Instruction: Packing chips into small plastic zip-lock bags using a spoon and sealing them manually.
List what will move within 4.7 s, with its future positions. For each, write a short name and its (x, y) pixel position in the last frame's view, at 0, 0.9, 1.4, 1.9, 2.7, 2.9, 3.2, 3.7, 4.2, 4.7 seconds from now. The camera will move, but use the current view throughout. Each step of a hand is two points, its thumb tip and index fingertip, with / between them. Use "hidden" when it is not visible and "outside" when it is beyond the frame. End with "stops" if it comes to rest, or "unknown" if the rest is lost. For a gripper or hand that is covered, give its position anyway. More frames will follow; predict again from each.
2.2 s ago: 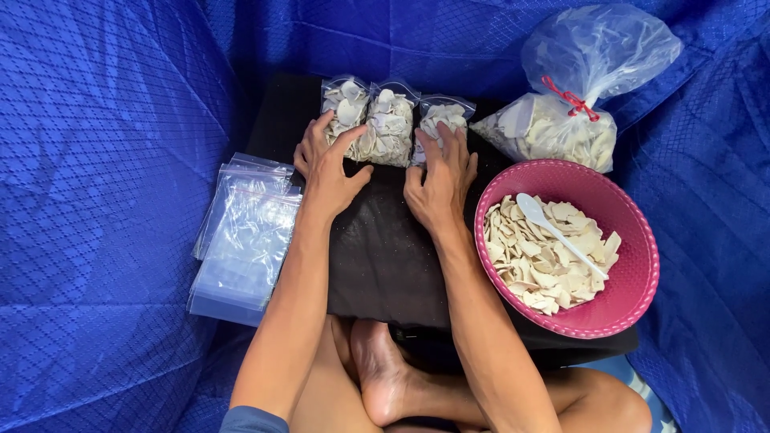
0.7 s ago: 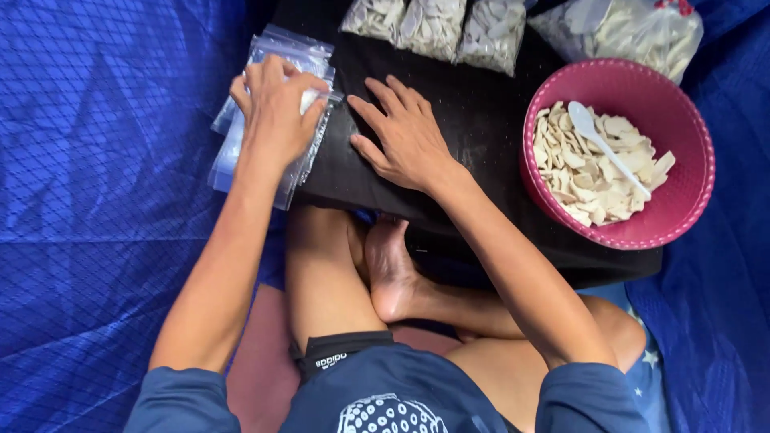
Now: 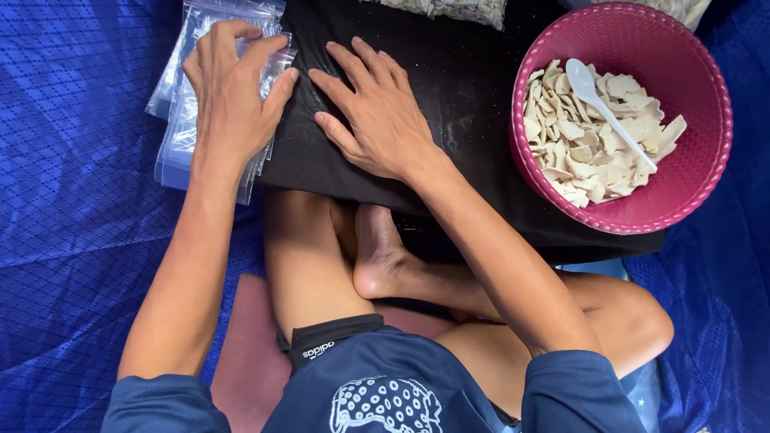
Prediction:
small clear zip-lock bag: (219, 118) (209, 125) (339, 174) (361, 159) (373, 136) (343, 168) (373, 220) (389, 169) (351, 218) (379, 234)
left hand: (293, 71)/(284, 40) (175, 29)/outside (345, 111)/(361, 121) (342, 145)/(353, 160) (337, 146)/(335, 132) (302, 122)/(317, 113) (367, 150)/(378, 149) (348, 134)/(358, 136) (339, 139)/(337, 89) (380, 172)/(396, 132)
right hand: (320, 115)/(318, 67) (341, 100)/(331, 58) (366, 128)/(363, 109) (398, 90)/(397, 102) (446, 79)/(438, 87) (426, 142)/(426, 133) (384, 132)/(376, 126) (439, 92)/(435, 101) (437, 168)/(437, 102) (408, 209)/(401, 175)

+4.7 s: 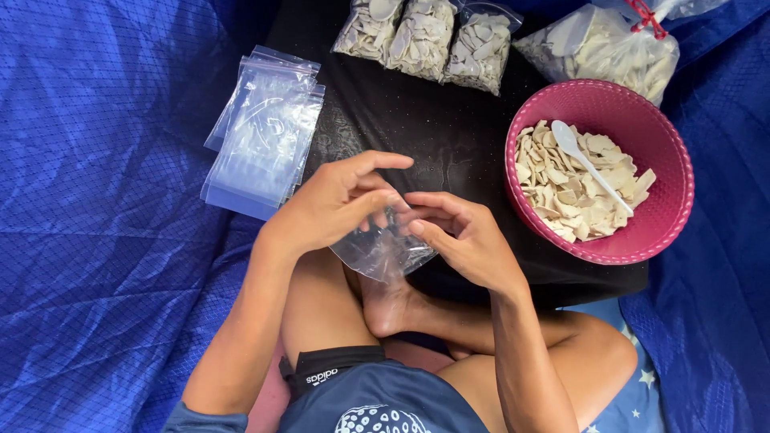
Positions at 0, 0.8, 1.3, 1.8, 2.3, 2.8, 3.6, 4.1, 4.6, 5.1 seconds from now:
small clear zip-lock bag: (385, 241) (402, 177) (389, 176) (414, 151) (425, 138) (424, 125) (413, 117) (413, 119) (418, 127) (410, 147)
left hand: (389, 193)/(404, 160) (386, 174)/(384, 117) (372, 174)/(388, 162) (437, 220)/(432, 166) (434, 191)/(440, 163) (433, 195)/(435, 166) (418, 170)/(432, 164) (421, 179)/(421, 174) (417, 173)/(410, 178) (430, 200)/(411, 209)
right hand: (412, 229)/(407, 200) (444, 202)/(435, 192) (443, 197)/(417, 179) (443, 178)/(441, 177) (437, 179)/(433, 183) (434, 176)/(428, 184) (431, 172)/(426, 169) (417, 178)/(417, 164) (441, 165)/(439, 158) (410, 185)/(409, 157)

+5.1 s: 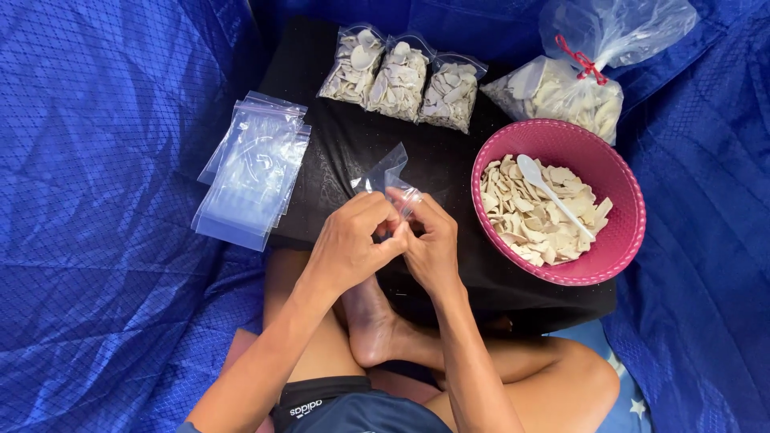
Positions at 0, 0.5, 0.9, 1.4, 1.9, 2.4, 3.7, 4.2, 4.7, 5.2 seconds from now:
small clear zip-lock bag: (387, 180) (384, 211) (380, 213) (374, 210) (390, 205) (396, 205) (391, 225) (389, 214) (384, 254) (415, 283)
left hand: (406, 226)/(389, 235) (336, 170)/(358, 179) (342, 174)/(356, 183) (345, 174)/(338, 163) (360, 181)/(349, 156) (341, 172)/(341, 154) (414, 287)/(437, 179) (402, 247)/(416, 165) (403, 277)/(394, 235) (435, 299)/(404, 273)
right hand: (389, 214)/(387, 189) (401, 219)/(403, 200) (401, 235)/(384, 200) (377, 256)/(400, 194) (381, 248)/(405, 194) (392, 238)/(410, 196) (407, 232)/(411, 211) (422, 233)/(400, 229) (423, 247)/(417, 252) (453, 273)/(451, 286)

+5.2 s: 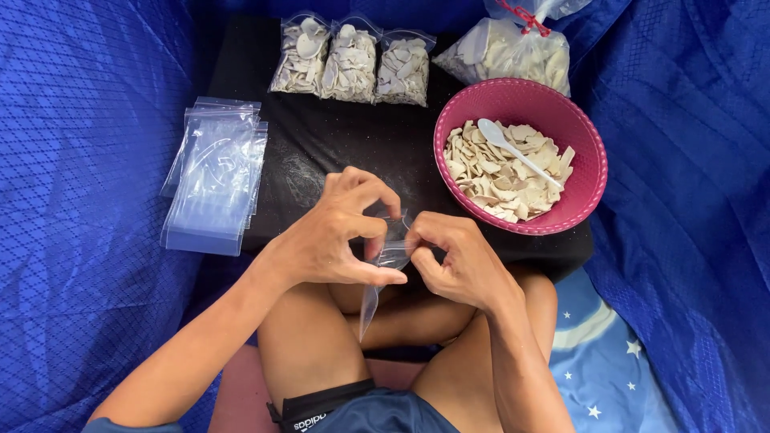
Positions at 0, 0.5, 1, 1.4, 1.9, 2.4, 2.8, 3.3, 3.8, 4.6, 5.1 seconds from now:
small clear zip-lock bag: (383, 262) (396, 240) (386, 222) (388, 215) (386, 215) (394, 173) (425, 138) (434, 179) (421, 182) (423, 182) (419, 161)
white plastic spoon: (516, 152) (516, 152) (516, 152) (516, 152) (516, 152) (516, 152) (516, 150) (611, 164) (600, 217) (511, 175) (573, 187)
pink plastic bowl of chips: (520, 156) (520, 156) (520, 156) (520, 156) (520, 156) (520, 156) (520, 156) (527, 177) (516, 184) stops
left hand: (405, 274)/(369, 255) (412, 280)/(412, 157) (405, 259)/(409, 155) (386, 252)/(401, 149) (380, 270)/(396, 164) (418, 203)/(415, 131) (459, 137)/(445, 100) (451, 184)/(455, 128) (444, 180)/(443, 141) (449, 181)/(446, 143) (454, 168)/(438, 120)
right hand: (420, 246)/(419, 259) (425, 228)/(414, 237) (420, 225)/(407, 234) (404, 224)/(382, 202) (395, 226)/(387, 218) (482, 215)/(474, 179) (540, 167)/(540, 169) (632, 163)/(636, 172) (618, 207)/(623, 225) (538, 180)/(536, 189) (600, 189)/(598, 199)

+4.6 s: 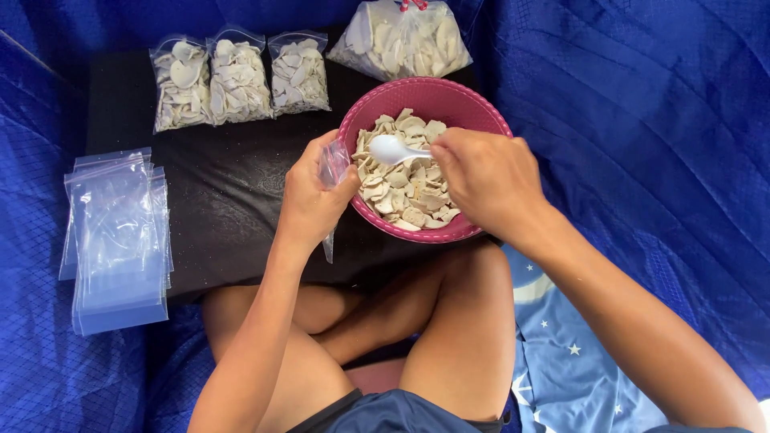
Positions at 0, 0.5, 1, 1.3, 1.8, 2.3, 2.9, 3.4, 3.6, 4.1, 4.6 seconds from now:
small clear zip-lock bag: (332, 180) (321, 160) (331, 113) (336, 136) (339, 141) (323, 124) (341, 129) stops
white plastic spoon: (419, 153) (479, 151) (465, 147) (481, 107) (472, 114) (481, 115) (454, 134) (484, 204) (431, 188) (507, 113) (472, 139)
left hand: (357, 174)/(346, 135) (357, 160)/(331, 112) (366, 120)/(351, 68) (371, 141)/(367, 101) (369, 142)/(374, 114) (360, 148)/(337, 65) (378, 162)/(343, 71) (373, 159)/(346, 73) stops
right hand: (443, 153)/(446, 161) (502, 148)/(504, 157) (478, 146)/(481, 146) (494, 101)/(500, 108) (494, 111)/(490, 120) (504, 115)/(505, 118) (475, 131)/(479, 137) (505, 199)/(520, 209) (454, 188)/(466, 202) (538, 117)/(540, 124) (497, 140)/(500, 146)

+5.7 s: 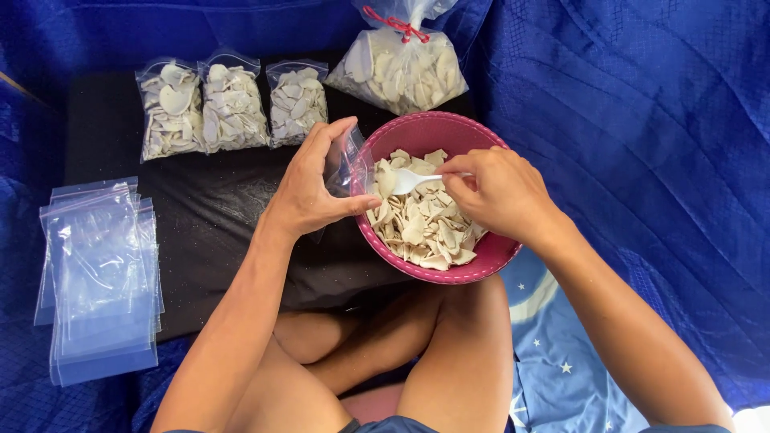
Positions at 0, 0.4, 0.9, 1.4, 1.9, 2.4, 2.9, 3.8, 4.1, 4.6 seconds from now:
small clear zip-lock bag: (346, 168) (343, 167) (347, 170) (347, 171) (329, 155) (330, 158) (348, 157) (364, 183) (351, 187) (388, 213)
white plastic spoon: (432, 178) (426, 178) (440, 154) (429, 157) (400, 120) (376, 97) (445, 100) (443, 139) (454, 132) (441, 138)
pale oval chip: (385, 178) (379, 177) (378, 152) (347, 177) (334, 189) (319, 202) (320, 196) (325, 203) (317, 226) hidden
left hand: (384, 208)/(356, 118) (383, 206)/(358, 121) (386, 210)/(358, 120) (385, 211)/(358, 120) (323, 142)/(315, 94) (324, 135)/(317, 108) (306, 130)/(290, 116) (313, 177)/(252, 126) (297, 181)/(241, 139) (424, 279)/(388, 148)
right hand: (452, 180)/(445, 179) (447, 184)/(432, 179) (470, 162)/(450, 155) (455, 165)/(444, 156) (427, 137)/(426, 143) (363, 162)/(391, 151) (406, 169)/(439, 155) (409, 202)/(445, 189) (412, 204)/(446, 189) (399, 222)/(435, 198)

